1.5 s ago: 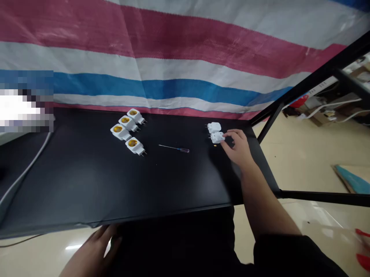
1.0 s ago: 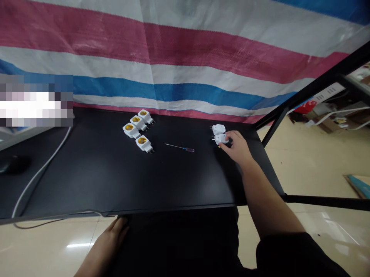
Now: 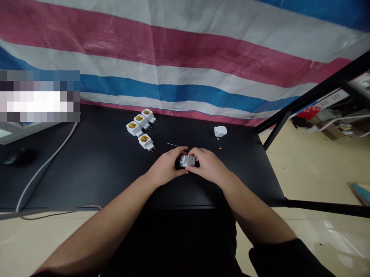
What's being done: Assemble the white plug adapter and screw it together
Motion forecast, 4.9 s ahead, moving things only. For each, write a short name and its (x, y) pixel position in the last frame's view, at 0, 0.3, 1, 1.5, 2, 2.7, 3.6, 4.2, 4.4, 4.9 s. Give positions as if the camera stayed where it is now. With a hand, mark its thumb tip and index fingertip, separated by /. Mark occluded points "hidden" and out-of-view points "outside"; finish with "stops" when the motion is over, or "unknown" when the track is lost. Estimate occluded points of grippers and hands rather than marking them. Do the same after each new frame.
white plug adapter body: (186, 162) (179, 159) (179, 159) (180, 157) (180, 153) stops
white adapter back cover: (189, 160) (192, 153) (194, 159) stops
tiny brass contact piece: (220, 148) (220, 148) (220, 148) (220, 148) (220, 148) (220, 148) (220, 148) (191, 151) (185, 149) hidden
left hand: (185, 170)/(187, 149) (179, 165)/(181, 150) (183, 165)/(183, 153) (182, 162)/(182, 153) (181, 161)/(177, 148) (181, 160)/(177, 149) (181, 157)/(178, 148) (179, 157)/(177, 145) (180, 158)/(178, 145) (181, 160)/(181, 148)
right hand: (188, 168)/(189, 159) (188, 161)/(190, 152) (185, 159)/(183, 154) (187, 156)/(184, 156) (184, 160)/(185, 161) (192, 151)/(190, 152) (222, 150)/(220, 149) (192, 152)/(190, 156) (186, 151)/(184, 154) (185, 154)/(190, 153)

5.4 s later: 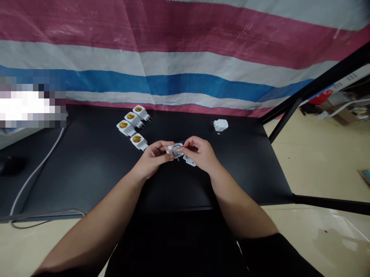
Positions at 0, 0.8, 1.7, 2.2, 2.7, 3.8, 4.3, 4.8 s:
left hand: (175, 156)/(174, 144) (174, 156)/(174, 143) (171, 153)/(170, 143) (168, 151)/(167, 142) (171, 154)/(170, 143) (175, 157)/(173, 145) stops
right hand: (178, 149)/(184, 149) (178, 149)/(183, 149) (201, 153)/(202, 151) (202, 156)/(202, 151) (200, 148)/(200, 149) (178, 149)/(181, 151) (177, 151)/(183, 152) (176, 152)/(184, 152)

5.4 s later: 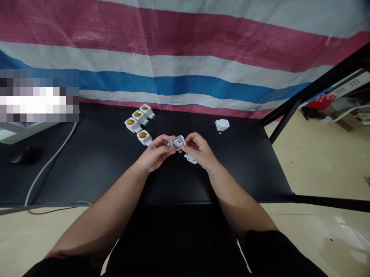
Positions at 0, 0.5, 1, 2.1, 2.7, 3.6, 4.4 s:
left hand: (174, 147)/(173, 139) (175, 147)/(172, 138) (178, 151)/(174, 141) (178, 148)/(176, 143) (179, 151)/(174, 149) (179, 151)/(175, 133) (180, 151)/(174, 133)
right hand: (178, 148)/(187, 143) (181, 145)/(188, 143) (183, 143)/(185, 141) (184, 144)/(184, 139) (185, 142)/(185, 138) (179, 148)/(185, 144) (179, 150)/(185, 145)

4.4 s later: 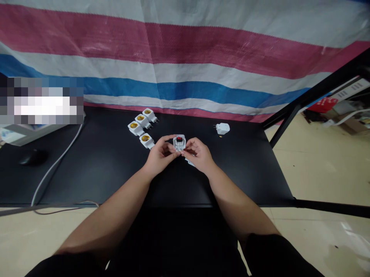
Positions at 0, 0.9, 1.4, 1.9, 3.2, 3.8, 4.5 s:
white plug adapter body: (180, 143) (178, 145) (181, 153) (183, 158) stops
white adapter back cover: (190, 162) (190, 162) (194, 158) (203, 156) (184, 155) stops
left hand: (181, 154)/(176, 137) (177, 154)/(177, 137) (177, 154)/(178, 152) (177, 158)/(180, 154) (180, 163)/(183, 154) stops
right hand: (180, 153)/(186, 148) (193, 153)/(195, 150) (196, 162)/(193, 157) (205, 161)/(204, 157) (188, 162)/(183, 158) stops

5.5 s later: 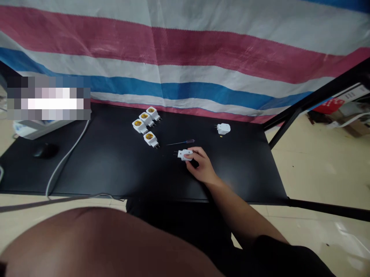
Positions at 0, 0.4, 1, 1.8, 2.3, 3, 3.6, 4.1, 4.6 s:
white plug adapter body: (185, 156) (185, 155) (182, 128) (174, 135) stops
white adapter back cover: (185, 154) (185, 153) (184, 126) (176, 135) stops
small screwdriver: (183, 142) (183, 142) (191, 135) (201, 133) (198, 136) (198, 137) (195, 138) (196, 136) (195, 140)
right hand: (188, 162)/(185, 159) (188, 161)/(184, 158) (190, 136)/(191, 132) (204, 134)/(201, 131) (199, 138)/(199, 136) (200, 136)/(201, 139) (195, 137)/(197, 139) (198, 135)/(200, 137) (200, 133)/(200, 141)

